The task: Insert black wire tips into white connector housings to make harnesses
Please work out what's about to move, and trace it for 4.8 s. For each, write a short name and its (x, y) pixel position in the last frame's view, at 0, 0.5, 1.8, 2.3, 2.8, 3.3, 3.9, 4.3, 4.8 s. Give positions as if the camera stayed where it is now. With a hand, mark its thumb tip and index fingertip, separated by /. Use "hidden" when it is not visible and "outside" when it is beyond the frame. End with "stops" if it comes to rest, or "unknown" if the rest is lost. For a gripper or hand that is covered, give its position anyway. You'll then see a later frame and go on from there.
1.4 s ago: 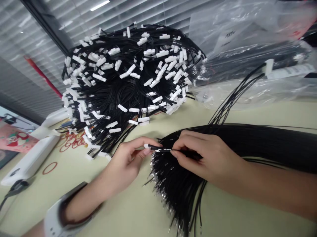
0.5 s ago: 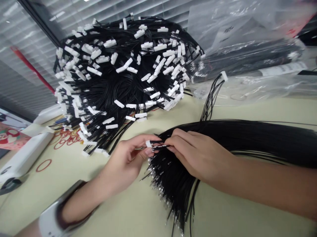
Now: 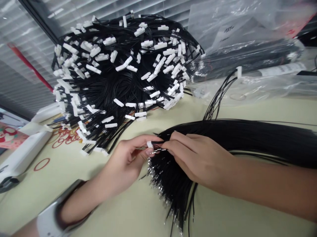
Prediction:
black wire harness with white connectors: (150, 144) (155, 151) (150, 140) (153, 144) (154, 146) (156, 151) (153, 145) (156, 147) (157, 147)
left hand: (153, 149)/(162, 141) (153, 154)/(167, 145) (156, 145)/(161, 134) (159, 148)/(166, 137) (160, 150)/(168, 140) (163, 156)/(171, 138) (159, 150)/(166, 140) (161, 151)/(170, 139) (159, 152)/(169, 138)
right hand: (176, 151)/(163, 149) (176, 156)/(169, 157) (174, 146)/(169, 146) (174, 146)/(173, 148) (175, 147)/(173, 149) (174, 151)/(171, 154) (175, 143)/(165, 144) (176, 144)/(167, 132) (178, 145)/(168, 135)

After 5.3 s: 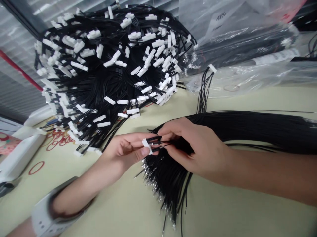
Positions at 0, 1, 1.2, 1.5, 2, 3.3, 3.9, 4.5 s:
black wire harness with white connectors: (147, 145) (148, 150) (145, 140) (142, 138) (142, 142) (149, 153) (154, 158) (145, 141)
left hand: (153, 148)/(163, 134) (154, 154)/(164, 141) (153, 144)/(159, 131) (149, 140)/(154, 129) (151, 145)/(160, 132) (153, 155)/(166, 143) (159, 161)/(172, 152) (151, 143)/(158, 134)
right hand: (168, 143)/(161, 139) (163, 148)/(157, 150) (161, 136)/(156, 139) (166, 113)/(160, 118) (164, 140)/(156, 134) (168, 150)/(174, 155) (172, 156)/(172, 166) (187, 174)/(169, 168)

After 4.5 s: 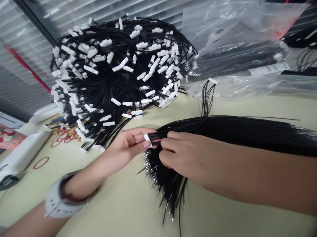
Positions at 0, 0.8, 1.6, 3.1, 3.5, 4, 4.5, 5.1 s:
black wire harness with white connectors: (148, 139) (146, 139) (147, 141) (147, 142) (147, 142) (147, 143) (147, 144) (149, 150)
left hand: (154, 141)/(160, 133) (153, 142)/(158, 134) (152, 142)/(157, 134) (151, 145)/(158, 134) (151, 144)/(159, 134) (152, 145)/(159, 135) (152, 147)/(159, 137) (152, 154)/(161, 139)
right hand: (186, 172)/(169, 165) (161, 147)/(168, 156) (170, 138)/(172, 146) (168, 143)/(173, 151) (169, 144)/(173, 152) (169, 145)/(175, 155) (166, 144)/(173, 153) (169, 152)/(167, 156)

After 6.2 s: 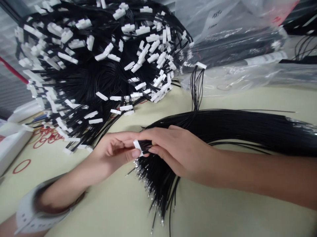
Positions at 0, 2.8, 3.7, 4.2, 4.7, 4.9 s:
black wire harness with white connectors: (138, 147) hidden (137, 123) (146, 135) (144, 132) (142, 131)
left hand: (142, 151)/(154, 136) (215, 143)/(211, 111) (144, 129)/(144, 124) (147, 136)/(156, 133) (146, 133)/(153, 132) (145, 131)/(152, 131)

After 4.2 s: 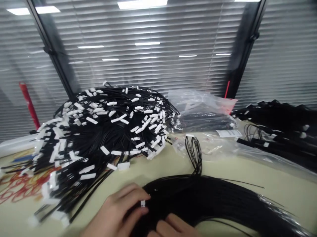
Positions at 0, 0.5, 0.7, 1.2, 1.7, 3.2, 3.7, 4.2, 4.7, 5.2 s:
black wire harness with white connectors: (143, 203) (142, 199) (141, 197) (138, 192) (134, 192) (140, 206) (142, 212) (143, 214) (144, 216) (144, 213)
left hand: (145, 204)/(153, 202) (144, 200)/(151, 200) (143, 197)/(150, 198) (143, 198)/(145, 193) (138, 195)/(141, 187) (144, 207)/(146, 200) (146, 212)/(148, 203) (148, 214)/(150, 206) (149, 216)/(150, 203) (149, 213)/(151, 207)

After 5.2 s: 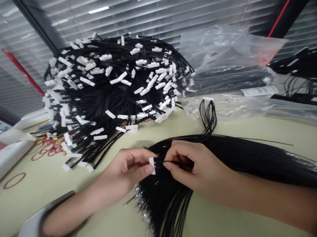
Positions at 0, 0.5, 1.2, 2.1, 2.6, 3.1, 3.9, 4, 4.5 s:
left hand: (157, 165)/(159, 161) (156, 168)/(158, 161) (157, 166)/(158, 159) (158, 162)/(162, 159) (157, 164)/(161, 157) (161, 166)/(163, 164) (156, 159)/(157, 154) (156, 160)/(157, 155) (156, 162)/(158, 158)
right hand: (170, 164)/(171, 169) (171, 165)/(173, 170) (169, 161)/(172, 166) (170, 161)/(165, 152) (170, 161)/(167, 144) (170, 161)/(161, 157) (199, 190)/(194, 208) (188, 180)/(186, 196) (169, 178)/(173, 189)

